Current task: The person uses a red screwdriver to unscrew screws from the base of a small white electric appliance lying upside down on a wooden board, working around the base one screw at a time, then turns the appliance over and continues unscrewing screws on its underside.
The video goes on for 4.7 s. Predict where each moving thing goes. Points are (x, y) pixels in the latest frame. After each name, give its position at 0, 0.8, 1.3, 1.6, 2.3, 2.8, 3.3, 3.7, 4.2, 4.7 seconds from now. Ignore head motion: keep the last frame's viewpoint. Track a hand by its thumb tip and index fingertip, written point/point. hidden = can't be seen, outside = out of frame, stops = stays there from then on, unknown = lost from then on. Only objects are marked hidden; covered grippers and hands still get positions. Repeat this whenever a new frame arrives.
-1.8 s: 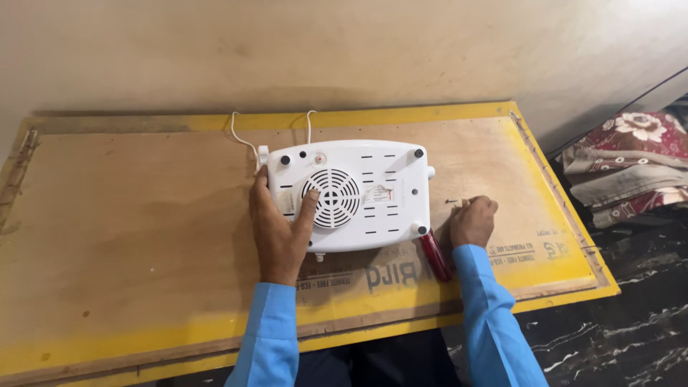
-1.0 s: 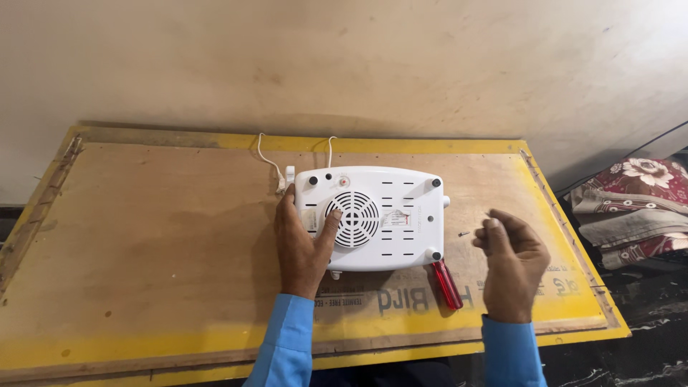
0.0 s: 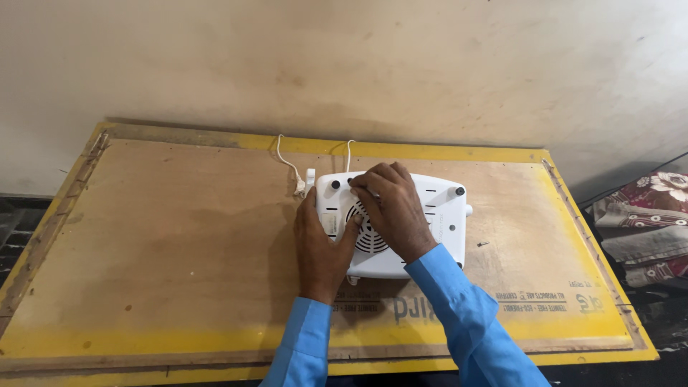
white electric appliance: (389, 226) (380, 221) (381, 230) (388, 232) (395, 231) (420, 242) (415, 241) (422, 242) (414, 241) (417, 241)
red screwdriver: (473, 289) (473, 289) (473, 289) (473, 289) (473, 289) (482, 302) (541, 299) (548, 269) (446, 204) (430, 197)
left hand: (356, 221)/(314, 187) (348, 216)/(303, 184) (351, 224)/(306, 194) (358, 227)/(314, 198) (365, 226)/(322, 198) (388, 235)/(345, 207) (383, 233)/(336, 204) (391, 234)/(345, 206) (384, 233)/(337, 205) (389, 235)/(342, 206)
right hand: (359, 190)/(356, 183) (352, 183)/(347, 178) (346, 191)/(346, 187) (361, 196)/(359, 188) (485, 279)/(485, 266) (488, 326)/(500, 312) (575, 341)/(564, 332) (613, 303)/(630, 294) (481, 221)/(502, 205) (457, 214)/(469, 191)

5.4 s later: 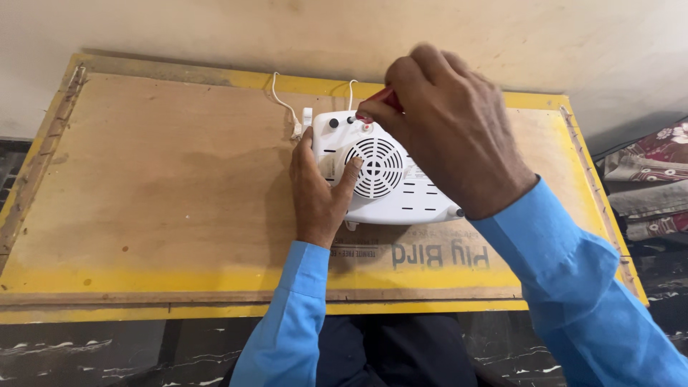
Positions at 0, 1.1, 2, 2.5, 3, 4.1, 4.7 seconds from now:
white electric appliance: (390, 168) (404, 167) (428, 155) (422, 154) (423, 146) (412, 143) (412, 141)
red screwdriver: (378, 105) (383, 109) (408, 86) (393, 93) (404, 80) (386, 80) (392, 70)
left hand: (359, 160)/(309, 129) (372, 160)/(321, 130) (397, 148)/(341, 115) (392, 148)/(336, 115) (393, 140)/(335, 107) (380, 137)/(324, 103) (382, 136)/(324, 101)
right hand: (368, 111)/(399, 93) (391, 92)/(408, 79) (415, 84)/(427, 61) (418, 84)/(416, 69) (424, 85)/(457, 66) (407, 84)/(421, 58) (413, 76)/(438, 51)

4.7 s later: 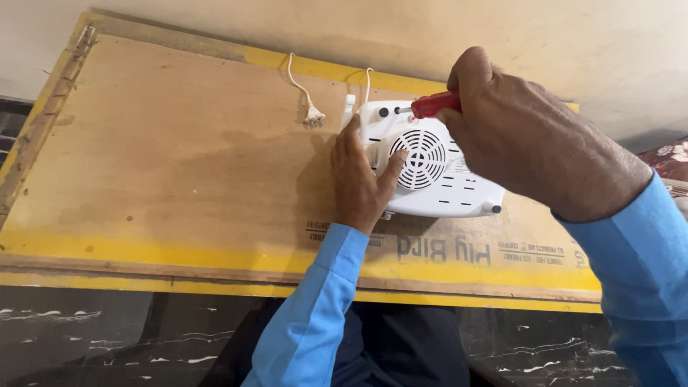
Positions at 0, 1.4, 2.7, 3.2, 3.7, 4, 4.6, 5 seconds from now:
white electric appliance: (433, 160) (426, 155) (419, 154) (414, 154) (409, 154) stops
red screwdriver: (429, 105) (417, 97) (403, 92) (388, 90) (381, 93) (391, 88) stops
left hand: (406, 152)/(356, 115) (396, 146)/(346, 109) (388, 145)/(336, 106) (382, 145)/(330, 105) (377, 146)/(326, 105) stops
right hand: (446, 112)/(471, 93) (420, 104)/(456, 90) (418, 98)/(445, 82) (390, 76)/(409, 60) (381, 87)/(422, 68) (387, 96)/(431, 82) (396, 97)/(433, 85) (408, 87)/(427, 58)

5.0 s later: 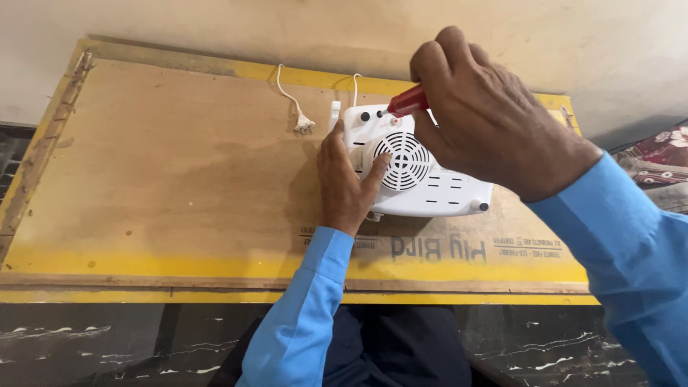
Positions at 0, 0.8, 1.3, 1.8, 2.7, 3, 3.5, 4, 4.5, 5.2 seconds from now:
white electric appliance: (419, 161) (419, 163) (418, 163) (423, 163) (426, 163) (428, 164) (434, 163) (438, 163) (471, 156) (500, 152)
red screwdriver: (405, 103) (398, 103) (397, 98) (400, 62) (410, 8) outside outside outside hidden hidden
left hand: (389, 155)/(340, 120) (387, 156)/(335, 118) (384, 157)/(329, 117) (384, 154)/(323, 110) (382, 156)/(309, 102) (382, 154)/(307, 99) (386, 152)/(306, 95) (383, 153)/(296, 87) (386, 142)/(260, 46) (393, 135)/(228, 7)
right hand: (419, 104)/(436, 77) (425, 100)/(422, 85) (425, 106)/(436, 78) (394, 66)/(436, 14) (386, 56)/(444, 5) (436, 44)/outside (416, 3)/outside (435, 35)/(528, 23) unknown

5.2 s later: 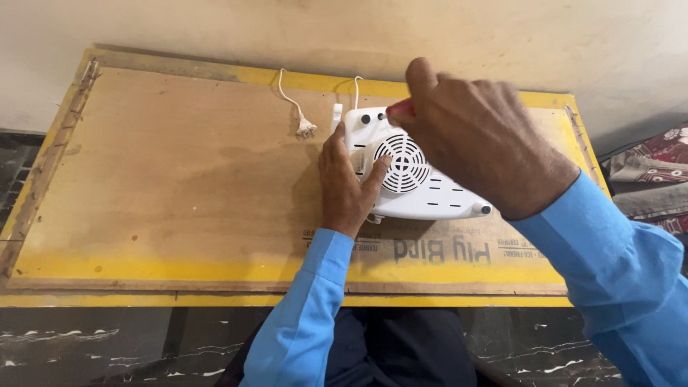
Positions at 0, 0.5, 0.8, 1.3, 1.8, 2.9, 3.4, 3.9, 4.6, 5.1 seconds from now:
red screwdriver: (398, 111) (390, 101) (406, 100) (553, 110) (540, 229) (503, 209) stops
left hand: (389, 158)/(341, 122) (387, 157)/(337, 121) (389, 156)/(337, 118) (387, 157)/(335, 117) (388, 161)/(347, 129) (374, 158)/(350, 130) (354, 179)/(342, 157) (348, 194)/(342, 169) stops
right hand: (400, 116)/(435, 106) (384, 107)/(420, 91) (386, 98)/(427, 98) (634, 122)/(619, 153) (564, 249)/(548, 254) (506, 233)/(514, 233) (477, 227)/(481, 218) (457, 195)/(475, 180) (467, 191)/(475, 189) (462, 197)/(468, 192)

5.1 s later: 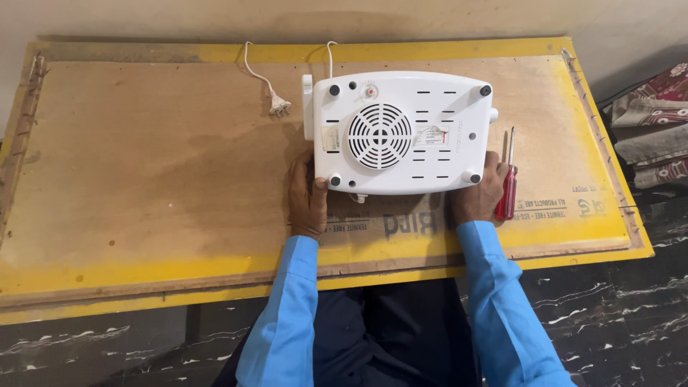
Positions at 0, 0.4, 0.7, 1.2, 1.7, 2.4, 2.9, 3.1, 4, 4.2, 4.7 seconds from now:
right hand: (462, 168)/(468, 161) (452, 153)/(478, 137) (449, 147)/(470, 138) (469, 117)/(465, 118) (467, 113)/(463, 122) (463, 175)/(471, 175) (462, 182)/(468, 185) (462, 185)/(468, 188) (459, 194)/(466, 188) (461, 205)/(467, 201) (389, 216)/(394, 206)

